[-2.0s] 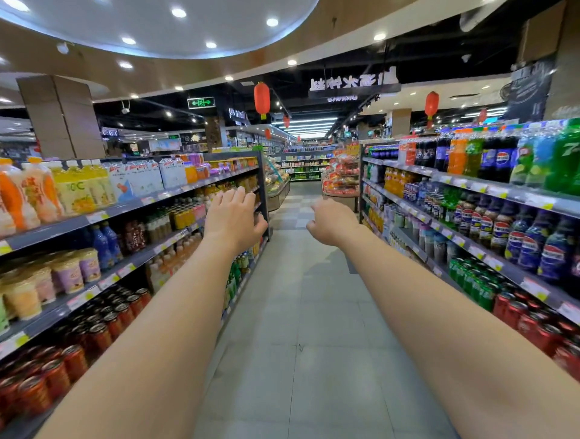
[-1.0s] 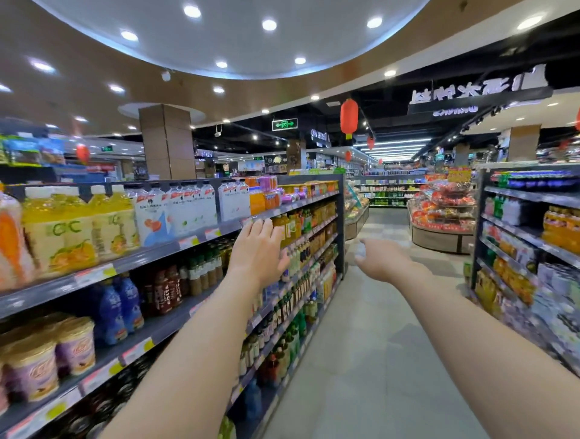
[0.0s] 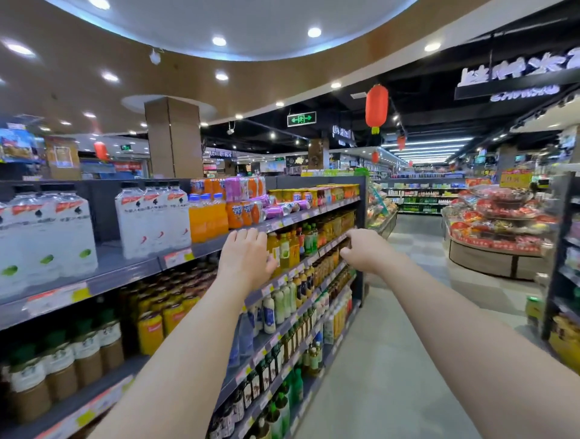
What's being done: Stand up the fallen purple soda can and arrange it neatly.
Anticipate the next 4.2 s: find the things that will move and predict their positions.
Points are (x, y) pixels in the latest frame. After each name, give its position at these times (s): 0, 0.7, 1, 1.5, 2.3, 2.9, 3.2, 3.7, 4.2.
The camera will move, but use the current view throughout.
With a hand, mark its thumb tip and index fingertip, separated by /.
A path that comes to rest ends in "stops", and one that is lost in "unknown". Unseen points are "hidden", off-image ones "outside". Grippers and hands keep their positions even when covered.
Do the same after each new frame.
left hand: (271, 254)/(259, 244) (301, 228)/(293, 222) (305, 218)/(299, 214) (289, 208)/(282, 201) (287, 203)/(278, 202) (290, 207)/(280, 203) (289, 211)/(277, 206) (290, 213)/(277, 208) (290, 206)/(278, 196)
right hand: (340, 249)/(347, 237) (336, 226)/(336, 218) (331, 217)/(331, 213) (305, 208)/(304, 206) (286, 213)/(286, 207) (288, 201)/(285, 197) (287, 200)/(282, 197) (286, 202)/(284, 193) (285, 213)/(277, 201)

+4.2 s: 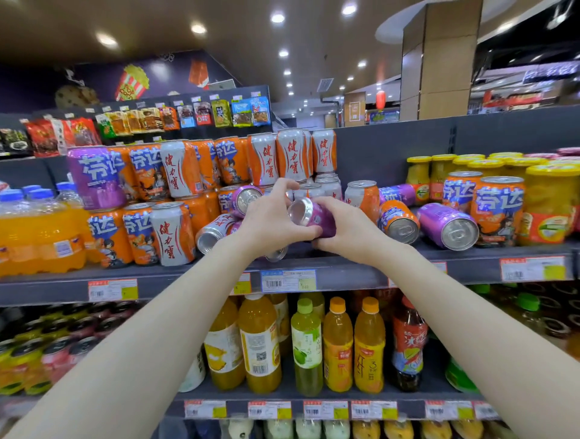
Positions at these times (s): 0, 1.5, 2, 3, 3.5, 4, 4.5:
purple Fanta can: (313, 216) (311, 207) (308, 221) (288, 226) stops
purple Fanta can: (237, 231) (237, 231) (237, 231) (261, 239) (255, 230) (237, 226) (236, 223)
purple Fanta can: (246, 200) (246, 200) (246, 200) (246, 200) (246, 200) (245, 196) (248, 183)
left hand: (321, 228)/(301, 189) (316, 222)/(304, 196) (315, 235)/(293, 187) (239, 251)/(238, 222) (253, 250)/(248, 209) (242, 240)/(231, 203) (242, 234)/(230, 201)
right hand: (312, 245)/(309, 202) (321, 214)/(326, 187) (307, 231)/(313, 205) (255, 250)/(280, 221) (229, 233)/(255, 203) (263, 208)/(241, 172) (237, 190)/(247, 171)

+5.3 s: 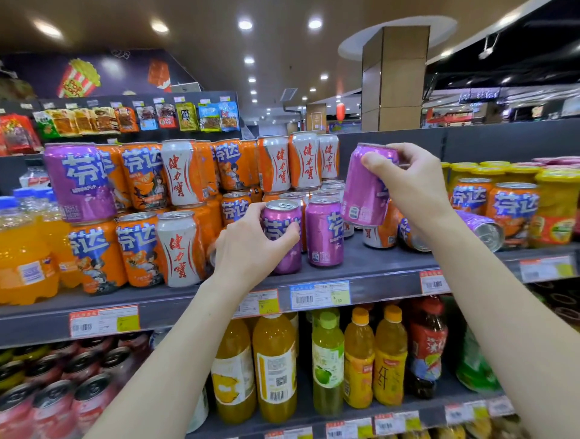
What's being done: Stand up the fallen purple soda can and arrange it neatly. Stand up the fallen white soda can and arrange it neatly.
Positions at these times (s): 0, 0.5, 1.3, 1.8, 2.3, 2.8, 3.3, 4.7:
purple Fanta can: (369, 185) (364, 229) stops
left hand: (298, 221)/(275, 205) (276, 222)/(246, 203) (185, 262)/(182, 247) (174, 263)/(176, 250) (188, 261)/(187, 245) (203, 259)/(205, 236) (214, 263)/(216, 246) (219, 263)/(208, 249)
right hand: (367, 156)/(376, 152) (351, 212)/(374, 195) (212, 256)/(234, 231) (213, 238)/(238, 233) (211, 254)/(233, 242) (213, 271)/(240, 256) (219, 267)/(246, 258) (232, 255)/(242, 237)

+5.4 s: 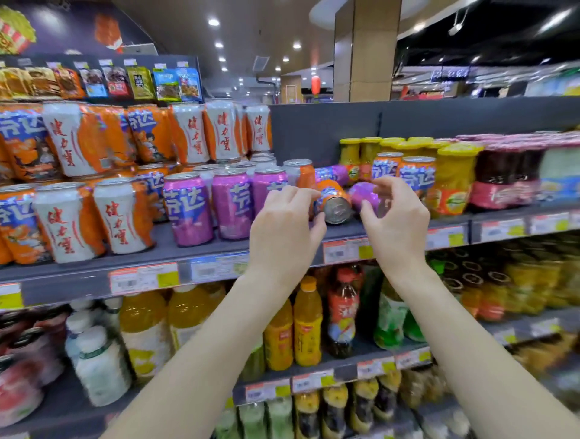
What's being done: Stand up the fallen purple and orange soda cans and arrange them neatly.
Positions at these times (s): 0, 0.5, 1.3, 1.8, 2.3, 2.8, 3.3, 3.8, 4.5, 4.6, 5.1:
purple Fanta can: (366, 196) (384, 202) (372, 190) (373, 191) (369, 191) (353, 194) (339, 198) (318, 201) (310, 202) stops
orange Fanta can: (332, 201) (333, 195) (332, 198) (334, 197) (327, 189) (321, 195) (304, 196) (294, 166) stops
purple Fanta can: (331, 175) (331, 175) (331, 175) (331, 175) (331, 175) (331, 175) (331, 175) (331, 175) (331, 175) (331, 175) (318, 177)
left hand: (316, 217)/(312, 200) (370, 222)/(366, 191) (352, 209)/(322, 187) (350, 204)/(328, 180) (344, 180)/(316, 149) (337, 184)/(322, 167) (321, 176)/(309, 164) (292, 172)/(306, 155) (331, 179)/(321, 166) (330, 179)/(321, 164) (302, 147)/(296, 132)
right hand: (366, 203)/(375, 184) (377, 218)/(408, 192) (363, 189)/(390, 155) (364, 198)/(394, 168) (354, 208)/(394, 174) (344, 210)/(360, 185) (338, 217)/(346, 182) (322, 219)/(324, 182) (338, 189)/(327, 175) (330, 183)/(323, 172) (323, 187)/(315, 166)

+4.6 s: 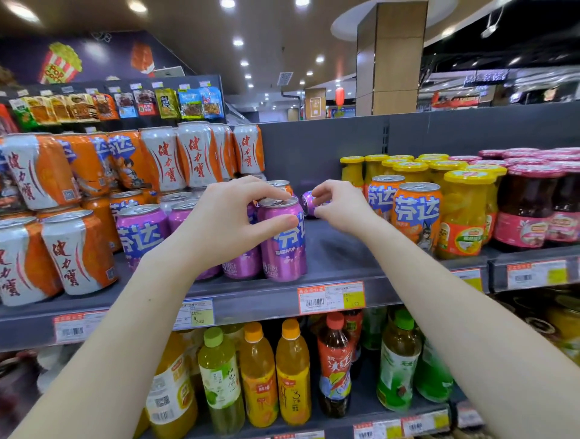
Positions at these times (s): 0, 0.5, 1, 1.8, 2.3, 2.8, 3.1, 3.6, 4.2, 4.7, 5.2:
purple Fanta can: (313, 203) (313, 202) (318, 194) (312, 215) (314, 225) stops
left hand: (297, 217)/(294, 196) (269, 177)/(267, 159) (266, 171)/(266, 154) (283, 159)/(287, 150) (312, 187)/(312, 178) (275, 159)/(277, 144) (264, 155)/(266, 134) (259, 153)/(262, 129) (269, 155)/(274, 134) (271, 158)/(274, 141) (272, 163)/(282, 141)
right hand: (320, 211)/(313, 197) (319, 212)/(311, 188) (308, 198)/(327, 183) (304, 215)/(320, 202) (331, 191)/(316, 174) (300, 190)/(290, 170) (284, 195)/(282, 179) (289, 207)/(293, 208) (290, 189)/(311, 166) (288, 186)/(305, 172) (295, 156)/(312, 157)

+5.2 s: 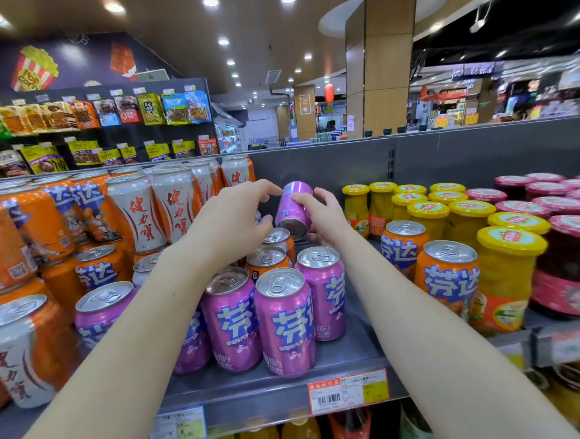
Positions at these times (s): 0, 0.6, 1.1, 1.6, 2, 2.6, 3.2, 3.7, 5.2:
purple Fanta can: (285, 321) (285, 321) (285, 321) (285, 321) (285, 321) (285, 321) (285, 321) (286, 323) (311, 300)
purple Fanta can: (323, 293) (323, 293) (323, 293) (323, 293) (323, 293) (323, 293) (323, 293) (324, 293) (358, 287)
purple Fanta can: (294, 209) (291, 190) (299, 182) (319, 192) (331, 222) (335, 241) (327, 242) (321, 241) (321, 241)
left hand: (268, 213)/(279, 186) (301, 215)/(294, 169) (311, 189)/(300, 149) (328, 185)/(317, 150) (344, 206)/(329, 183) (341, 228)/(322, 226) (322, 228)/(321, 234) (316, 315)/(298, 259) (326, 299)/(308, 245)
right hand: (293, 195)/(312, 190) (302, 170)/(288, 200) (326, 186)/(308, 181) (313, 210)/(337, 162) (324, 235)/(343, 191) (321, 245)/(323, 228) (331, 249)/(325, 232) (311, 306)/(327, 268) (343, 311)/(373, 275)

